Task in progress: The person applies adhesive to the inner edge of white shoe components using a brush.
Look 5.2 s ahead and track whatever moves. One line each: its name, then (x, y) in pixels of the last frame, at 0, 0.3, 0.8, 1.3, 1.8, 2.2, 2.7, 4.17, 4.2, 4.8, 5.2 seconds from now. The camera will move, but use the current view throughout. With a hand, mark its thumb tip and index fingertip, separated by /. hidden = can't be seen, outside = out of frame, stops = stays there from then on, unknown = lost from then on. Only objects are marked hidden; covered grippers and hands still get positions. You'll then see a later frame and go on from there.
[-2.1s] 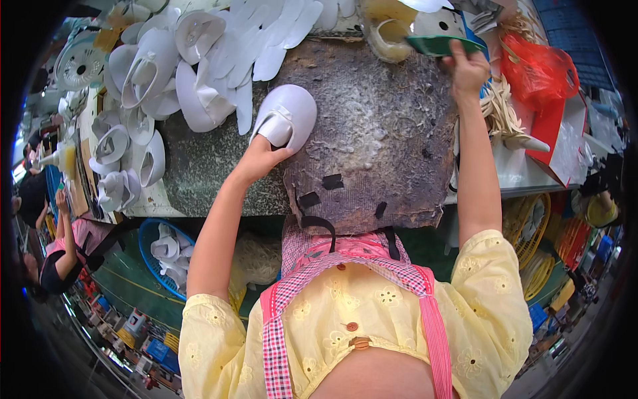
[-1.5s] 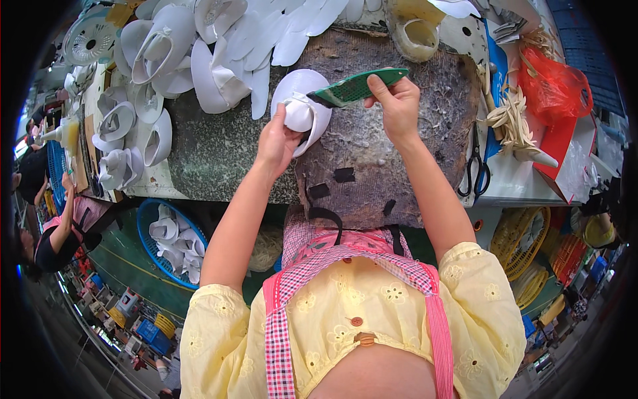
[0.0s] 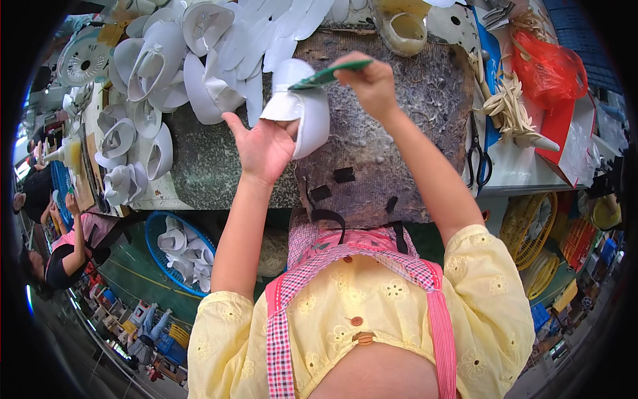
green glue brush: (327, 75) (365, 105) (341, 138) (397, 72) (440, 38) (382, 93) (365, 95) (358, 96) (359, 104) (368, 164) (335, 173)
white shoe upper: (299, 107) (283, 102) (284, 101) (280, 103) (290, 108) (329, 124) (329, 122) (322, 127) (318, 124) (300, 120) (304, 128)
left hand: (225, 112)/(289, 93) (214, 115)/(275, 91) (210, 114)/(270, 85) (271, 94)/(288, 102) (313, 143)/(311, 133) (309, 111)/(331, 109) (244, 117)/(328, 108) (216, 112)/(309, 94) (211, 113)/(303, 91) (192, 108)/(275, 84) (241, 83)/(288, 93)
right hand: (337, 79)/(335, 75) (367, 104)/(367, 101) (345, 130)/(343, 127) (410, 67)/(408, 70) (448, 30)/(452, 30) (406, 74)/(400, 76) (375, 92)/(371, 89) (367, 111)/(366, 100) (368, 112)/(367, 101) (371, 164)/(370, 156) (335, 165)/(332, 161)

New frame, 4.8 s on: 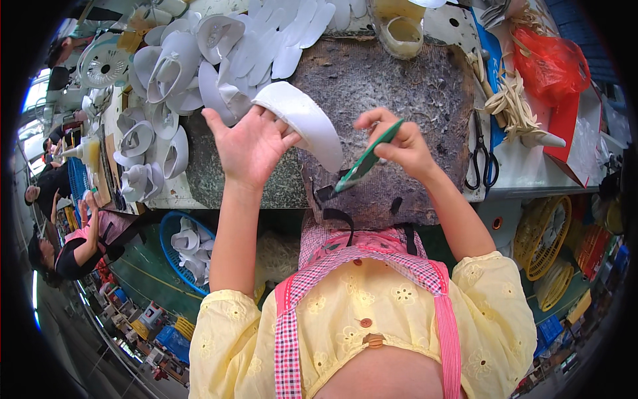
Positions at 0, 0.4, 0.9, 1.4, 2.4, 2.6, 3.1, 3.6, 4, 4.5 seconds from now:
green glue brush: (365, 160) (336, 171) (343, 172) (363, 135) (373, 145) (374, 148) (371, 143) (353, 145) (360, 140) (353, 142)
white shoe upper: (301, 120) (306, 128) (317, 132) (332, 120) (342, 119) (338, 119) (326, 117) (322, 120) (320, 118) (305, 112)
left hand: (205, 107)/(279, 87) (248, 86)/(293, 96) (306, 139)/(310, 130) (307, 152)/(310, 148) (321, 137)/(333, 128) (321, 139)/(340, 127) (295, 132)/(308, 126) (321, 142)/(321, 137) (304, 141)/(306, 131) (316, 141)/(316, 144)
right hand: (368, 160)/(367, 152) (335, 162)/(334, 159) (348, 159)/(345, 160) (375, 120)/(364, 114) (381, 124)/(372, 121) (380, 126)/(371, 123) (377, 122)/(367, 118) (358, 124)/(351, 121) (367, 119)/(357, 115) (357, 121)/(348, 118)

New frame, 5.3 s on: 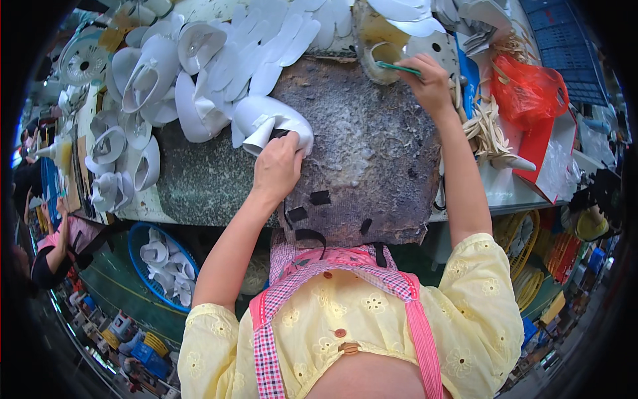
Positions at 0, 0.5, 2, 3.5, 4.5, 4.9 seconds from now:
green glue brush: (397, 68) (338, 117) (352, 124) (329, 137) (336, 134) (305, 134)
white shoe upper: (272, 124) (279, 124) (294, 126) (293, 133) (101, 183) (120, 164)
left hand: (303, 151)/(291, 146) (296, 164)/(292, 148) (220, 110)/(299, 100) (201, 121)/(280, 104) (67, 184)/(87, 172) (149, 126)/(142, 121)
right hand: (411, 63)/(413, 60) (353, 97)/(352, 101) (349, 134)/(347, 126) (335, 142)/(333, 135) (350, 121)/(348, 125) (315, 122)/(315, 123)

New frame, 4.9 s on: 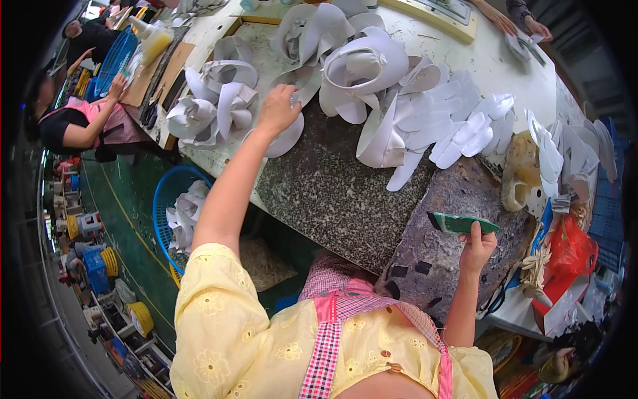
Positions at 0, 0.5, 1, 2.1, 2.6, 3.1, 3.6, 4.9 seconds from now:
green glue brush: (463, 224) (460, 232) (479, 264) (436, 270) (444, 265) (493, 236) (533, 205) (462, 194)
white shoe upper: (297, 86) (302, 147) (420, 220) (445, 216) (451, 222) (439, 206) stops
left hand: (300, 101)/(295, 90) (271, 101)/(278, 107) (416, 196)/(411, 178) (454, 239)/(429, 213) (442, 211)/(432, 209) (432, 205)/(423, 189) (431, 198)/(427, 187) (432, 186)/(432, 186)
right hand: (476, 222)/(473, 221) (475, 231)/(471, 229) (490, 262)/(488, 260) (447, 252)/(436, 239) (457, 249)/(442, 231) (508, 230)/(502, 227) (530, 208)/(533, 205) (465, 197)/(464, 194)

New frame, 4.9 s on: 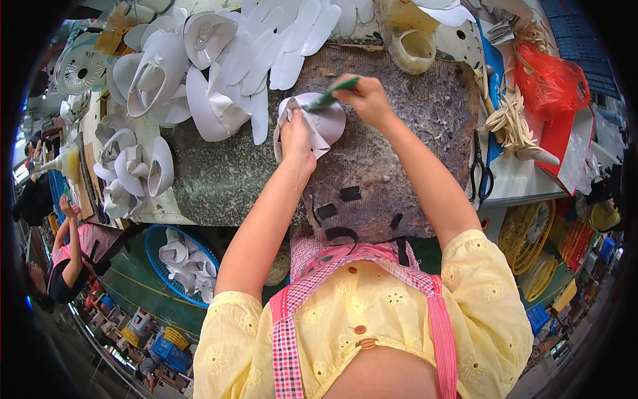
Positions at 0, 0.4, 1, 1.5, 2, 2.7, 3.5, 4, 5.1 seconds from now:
green glue brush: (331, 95) (379, 111) (366, 132) (430, 44) (451, 79) (335, 111) (334, 127) (359, 134) (454, 76)
white shoe upper: (311, 125) (307, 126) (320, 135) (298, 133) (302, 131) (291, 139) (293, 139) (288, 137) (289, 120)
left hand: (295, 110)/(305, 107) (291, 115)/(303, 109) (255, 117)/(325, 106) (284, 112)/(292, 119) (316, 156)/(311, 131) (284, 131)/(292, 130) (220, 139)/(283, 118) (204, 146)/(269, 108) (322, 156)/(302, 152)
right hand: (337, 96)/(334, 93) (388, 102)/(387, 101) (357, 141)/(354, 131) (425, 46)/(434, 47) (465, 70)/(462, 75) (344, 104)/(342, 109) (334, 130)/(333, 125) (360, 139)/(361, 132) (466, 64)/(466, 66)

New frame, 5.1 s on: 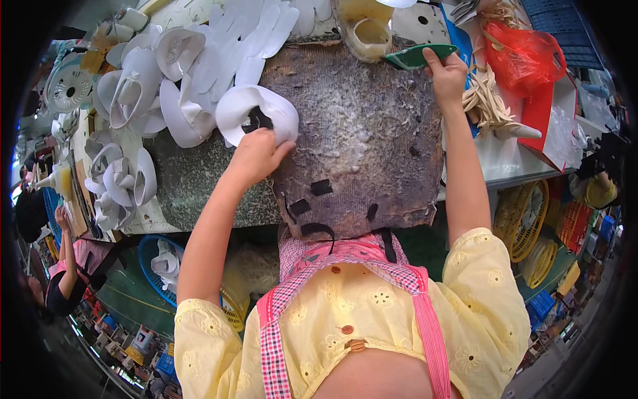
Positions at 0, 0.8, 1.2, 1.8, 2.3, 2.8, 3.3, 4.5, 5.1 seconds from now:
green glue brush: (418, 57) (348, 103) (311, 144) (315, 132) (333, 102) (361, 84) (341, 81) (315, 102) (315, 167)
white shoe upper: (257, 115) (279, 134) (283, 142) (278, 131) (272, 130) (263, 130) (269, 140) (280, 144) (277, 142)
left hand: (290, 147)/(272, 145) (220, 122)/(285, 114) (215, 130)/(291, 114) (203, 130)/(285, 105) (186, 150)/(269, 106) (180, 156)/(257, 110) (179, 141)/(259, 104) (216, 128)/(287, 116) (199, 134)/(277, 112)
right hand: (428, 43)/(430, 45) (362, 90)/(359, 92) (315, 143)/(309, 140) (319, 129)/(318, 124) (355, 81)/(351, 85) (371, 71)/(364, 77) (347, 75)/(346, 79) (325, 89)/(321, 92) (318, 163)/(310, 157)

